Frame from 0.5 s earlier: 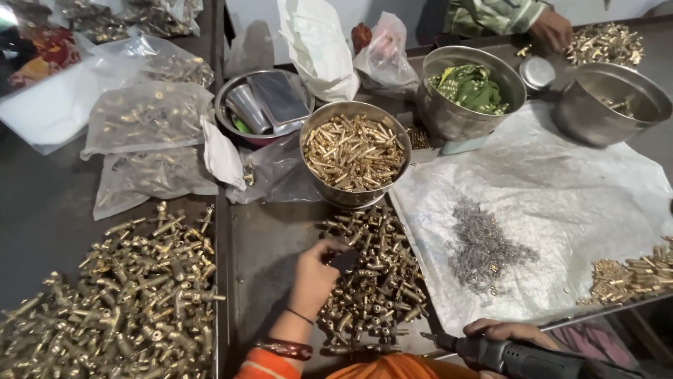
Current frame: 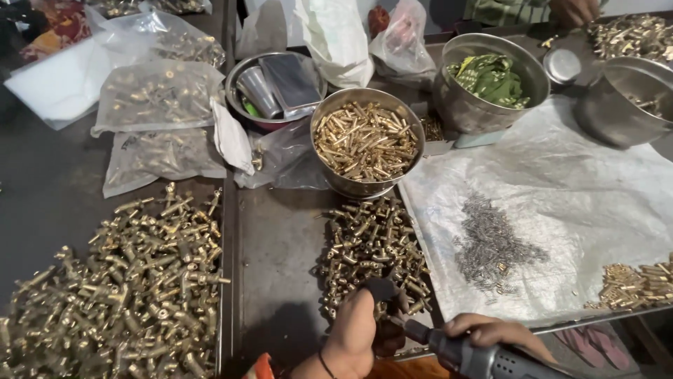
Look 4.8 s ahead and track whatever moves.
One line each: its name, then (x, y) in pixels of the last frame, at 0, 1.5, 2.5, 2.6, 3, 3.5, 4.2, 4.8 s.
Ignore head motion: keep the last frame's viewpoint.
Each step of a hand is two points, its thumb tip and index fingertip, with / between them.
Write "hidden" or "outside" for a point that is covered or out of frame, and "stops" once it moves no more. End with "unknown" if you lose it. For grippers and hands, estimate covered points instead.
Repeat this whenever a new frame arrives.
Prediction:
grey electric screwdriver: (503, 365) (510, 325) (485, 345) (482, 337) (486, 331) (498, 318) (495, 323) (485, 342)
left hand: (378, 286)/(397, 297) (356, 304)/(374, 290) (337, 275)/(348, 261) (337, 269)/(351, 254) (365, 269)/(382, 280) (363, 252)/(387, 272) (325, 289)/(329, 292) (326, 284)/(327, 269)
right hand: (526, 360)/(482, 339) (476, 332)/(463, 294) (490, 336)/(448, 321) (456, 340)/(451, 311) (475, 329)/(464, 302) (466, 332)/(466, 292) (452, 336)/(461, 298) (489, 334)/(456, 318)

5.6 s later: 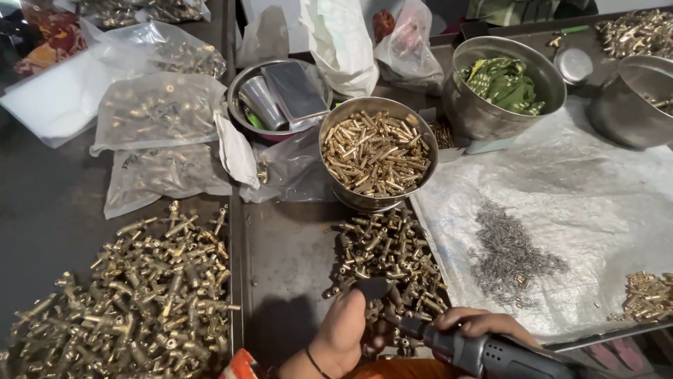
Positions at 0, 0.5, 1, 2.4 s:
grey electric screwdriver: (502, 357) (513, 348) (512, 364) (516, 367)
brass valve fitting: (375, 313) (377, 313) (384, 330) (388, 326)
left hand: (371, 288)/(389, 290) (375, 276)/(395, 299) (383, 294)/(400, 304) (386, 298)/(407, 298)
right hand: (504, 353)/(471, 330) (491, 361)/(481, 320) (514, 359)/(481, 338) (513, 365)/(490, 342)

